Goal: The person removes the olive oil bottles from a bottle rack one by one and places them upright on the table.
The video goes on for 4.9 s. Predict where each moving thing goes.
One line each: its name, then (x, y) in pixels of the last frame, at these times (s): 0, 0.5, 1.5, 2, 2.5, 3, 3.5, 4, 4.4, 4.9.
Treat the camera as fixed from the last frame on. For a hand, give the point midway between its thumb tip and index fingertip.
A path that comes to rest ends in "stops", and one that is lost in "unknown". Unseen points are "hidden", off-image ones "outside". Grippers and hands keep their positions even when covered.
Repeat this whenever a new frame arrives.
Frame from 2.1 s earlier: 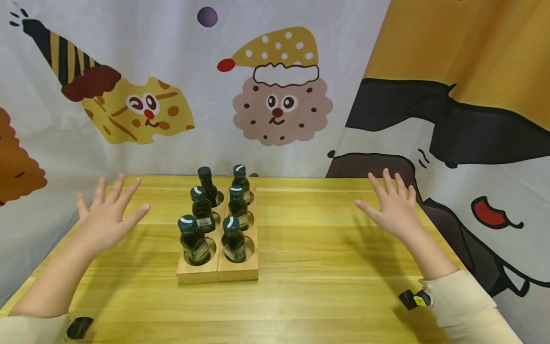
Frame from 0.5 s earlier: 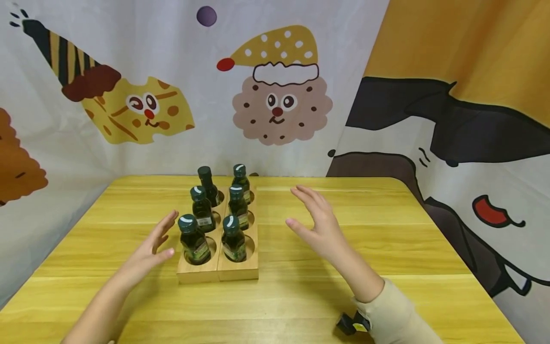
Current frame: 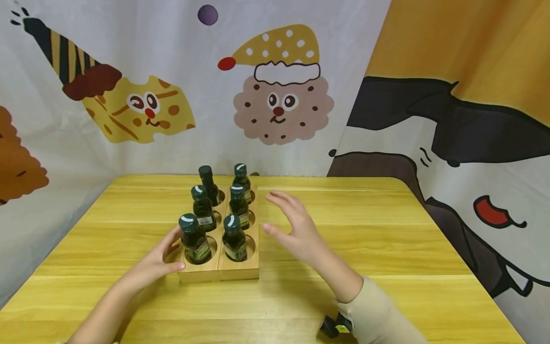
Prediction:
small green olive oil bottle: (234, 240) (234, 240) (234, 240) (236, 239) (240, 232) (251, 223) (271, 203) (278, 187) (278, 182) (278, 183)
right hand: (265, 211) (241, 219) (229, 226) (232, 224) (236, 214) (250, 203) (272, 183) (280, 166) stops

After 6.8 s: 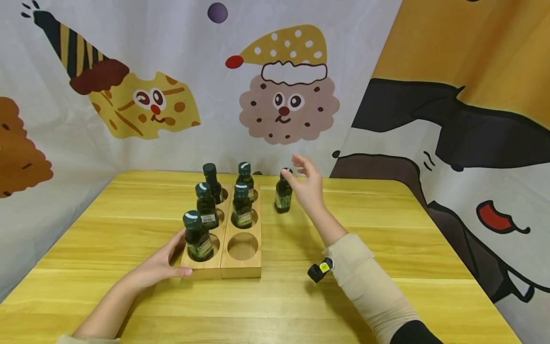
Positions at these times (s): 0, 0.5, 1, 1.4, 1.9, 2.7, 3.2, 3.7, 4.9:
small green olive oil bottle: (242, 206) (242, 206) (242, 206) (242, 207) (243, 207) (249, 198) (260, 195) (287, 192) (312, 179)
right hand: (288, 163) (264, 175) (243, 187) (239, 188) (239, 188) (248, 178) (259, 173) (289, 170) (316, 157)

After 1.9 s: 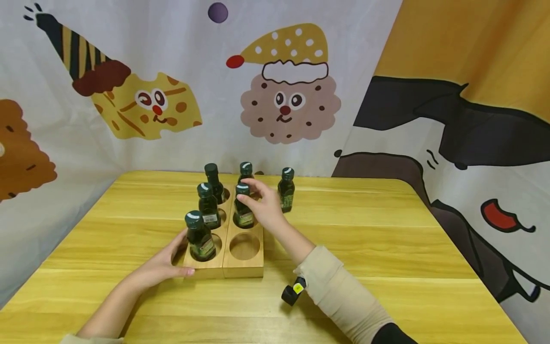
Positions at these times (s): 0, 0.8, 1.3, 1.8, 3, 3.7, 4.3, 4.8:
small green olive oil bottle: (244, 206) (250, 198) (261, 195) (288, 192) (313, 178) (314, 185) (311, 190) (311, 190)
right hand: (240, 188) (250, 177) (261, 173) (291, 169) (317, 156) (318, 163) (315, 170) (317, 170)

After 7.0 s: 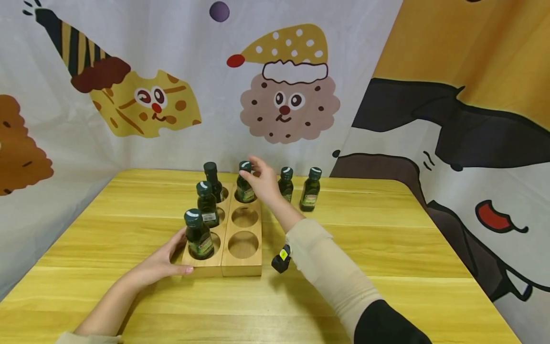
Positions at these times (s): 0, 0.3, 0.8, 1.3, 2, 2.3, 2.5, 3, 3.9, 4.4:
small green olive oil bottle: (245, 183) (244, 183) (245, 183) (246, 177) (254, 179) (259, 182) (269, 183) (300, 182) (339, 178) (344, 176)
right hand: (245, 163) (244, 164) (244, 163) (245, 157) (254, 154) (260, 157) (270, 158) (305, 158) (347, 154) (353, 152)

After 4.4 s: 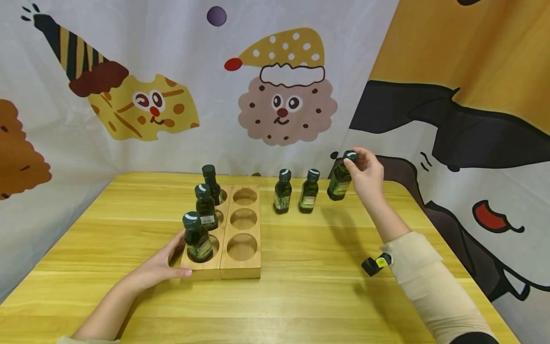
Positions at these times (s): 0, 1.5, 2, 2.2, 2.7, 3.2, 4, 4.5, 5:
small green olive oil bottle: (341, 177) (335, 193) stops
right hand: (351, 154) (343, 174) (344, 170) (342, 165) (292, 175) (231, 203) (190, 219) stops

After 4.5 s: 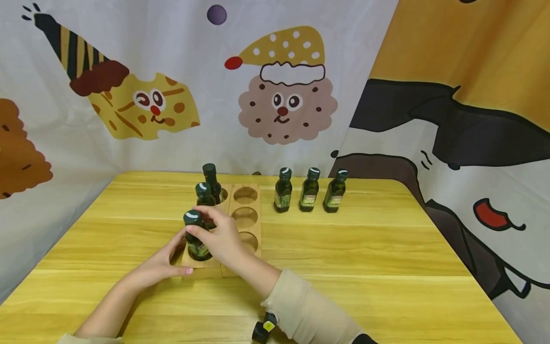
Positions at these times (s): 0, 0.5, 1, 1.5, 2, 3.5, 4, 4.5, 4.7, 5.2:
small green olive oil bottle: (198, 237) (198, 237) (203, 227) (219, 217) (247, 202) (290, 189) (289, 198) (288, 206) stops
right hand: (189, 218) (190, 219) (195, 210) (211, 195) (242, 181) (292, 168) (291, 179) (289, 188) stops

